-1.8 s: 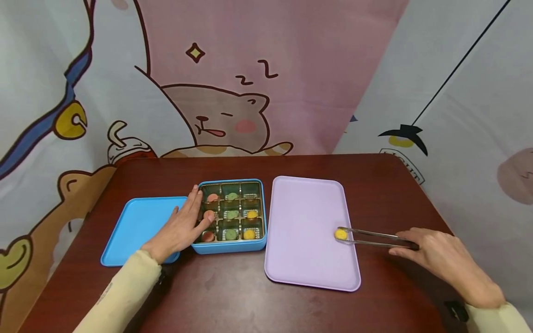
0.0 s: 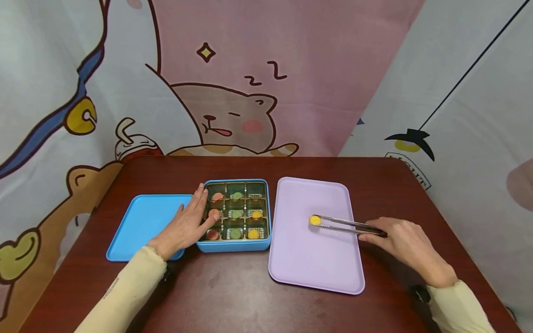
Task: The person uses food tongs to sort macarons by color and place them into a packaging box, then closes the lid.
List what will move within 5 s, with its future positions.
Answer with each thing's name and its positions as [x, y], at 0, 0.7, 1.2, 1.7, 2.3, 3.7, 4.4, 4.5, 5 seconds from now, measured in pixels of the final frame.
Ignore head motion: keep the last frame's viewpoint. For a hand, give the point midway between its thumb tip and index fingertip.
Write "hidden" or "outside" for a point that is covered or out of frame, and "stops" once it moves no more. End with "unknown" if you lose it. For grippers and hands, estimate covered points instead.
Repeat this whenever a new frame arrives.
metal food tongs: [363, 228] [343, 213] [329, 201] [314, 191] [300, 189] [345, 198] [387, 219] [389, 221] [406, 234]
yellow macaron: [315, 220] [294, 208] [281, 196] [267, 188] [257, 188] [254, 197] stops
right hand: [370, 234] [350, 220] [335, 207] [321, 195] [307, 194] [351, 202] [394, 223] [397, 226] [409, 237]

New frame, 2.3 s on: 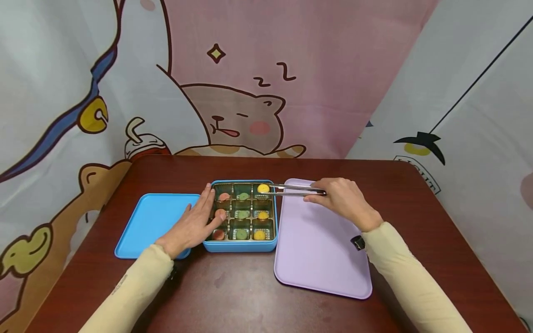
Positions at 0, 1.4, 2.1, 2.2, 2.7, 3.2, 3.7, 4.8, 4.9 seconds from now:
metal food tongs: [308, 191] [353, 200] [395, 222] [398, 225] [415, 238] [421, 245] stops
right hand: [314, 195] [359, 204] [403, 227] [406, 230] [419, 242] [424, 247] [423, 242] [304, 231] [295, 233]

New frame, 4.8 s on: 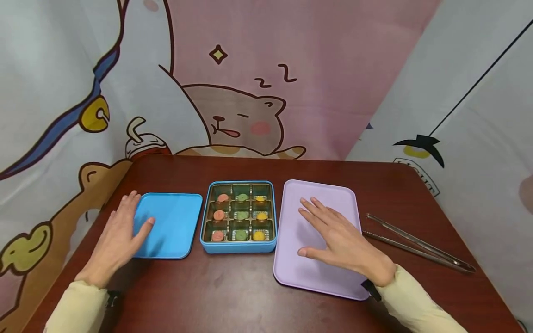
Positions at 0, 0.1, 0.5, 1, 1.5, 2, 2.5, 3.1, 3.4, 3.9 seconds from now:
blue square lid: [161, 225] [161, 225] [161, 225] [161, 225] [158, 224] [153, 219] [164, 176] [216, 158] [236, 156] [246, 159]
left hand: [150, 207] [148, 209] [142, 211] [136, 221] [131, 216] [128, 193] [128, 161] [179, 147] [199, 147] [211, 151]
right hand: [305, 231] [296, 234] [278, 242] stops

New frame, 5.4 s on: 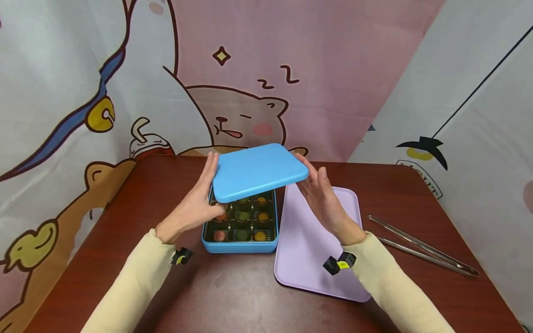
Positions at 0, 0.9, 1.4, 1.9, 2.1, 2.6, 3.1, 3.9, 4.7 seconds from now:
blue square lid: [257, 171] [245, 184] [240, 195] [241, 208] stops
left hand: [228, 177] [216, 171] [220, 181] [225, 195] [227, 197] [228, 201] [223, 195] [233, 188] [234, 189]
right hand: [313, 160] [287, 188] [279, 211] [276, 226] [277, 226] [277, 226] [278, 219] [268, 198] [268, 198]

